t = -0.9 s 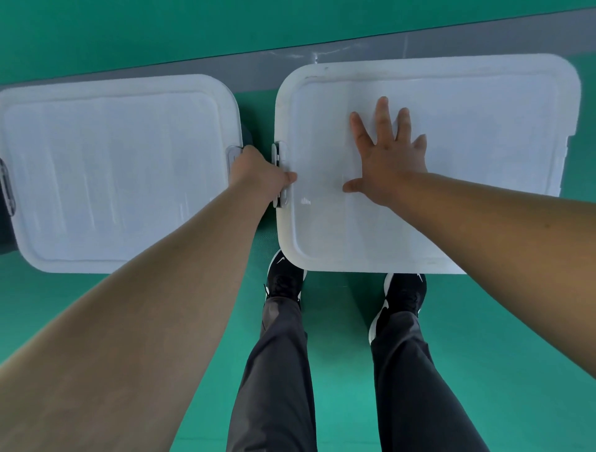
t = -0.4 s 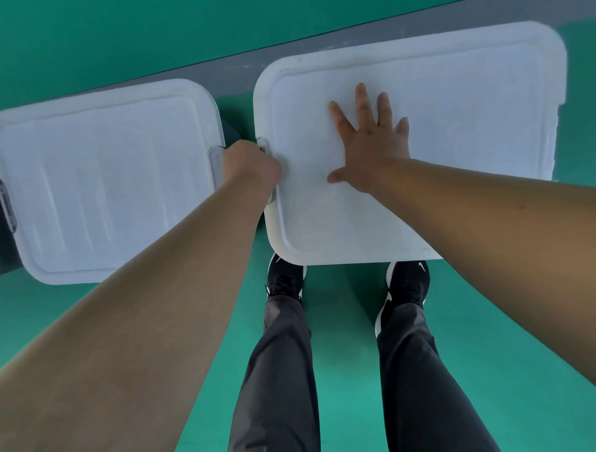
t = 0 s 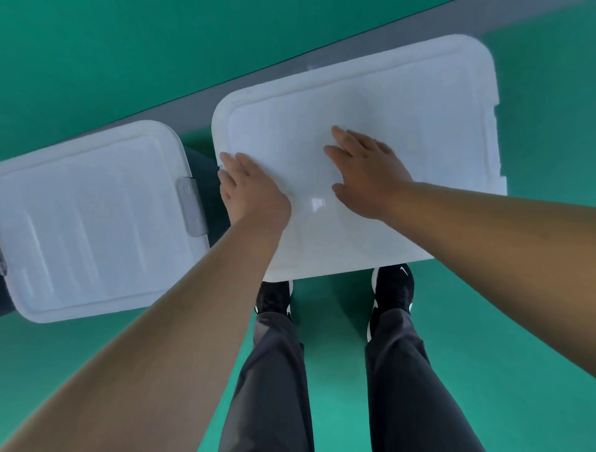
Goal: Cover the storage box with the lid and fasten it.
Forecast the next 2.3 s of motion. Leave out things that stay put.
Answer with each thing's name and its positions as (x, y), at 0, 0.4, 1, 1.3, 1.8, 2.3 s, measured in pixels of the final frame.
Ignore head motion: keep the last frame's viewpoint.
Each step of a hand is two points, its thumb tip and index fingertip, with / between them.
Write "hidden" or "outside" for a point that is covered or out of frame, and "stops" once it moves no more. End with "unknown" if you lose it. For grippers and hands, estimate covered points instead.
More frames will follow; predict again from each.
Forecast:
gray plastic box latch: hidden hidden (500, 141) (509, 134) (497, 134) (519, 114)
left hand: (266, 197)/(233, 155) (415, 203)/(409, 126) (419, 214)/(412, 131) (419, 214)/(413, 131) (415, 214)/(413, 132) (418, 151)/(401, 107)
right hand: (337, 180)/(330, 142) (472, 164)/(468, 131) (474, 151)/(514, 138) (476, 152)/(506, 146) (495, 141)/(494, 134) (509, 145)/(501, 140)

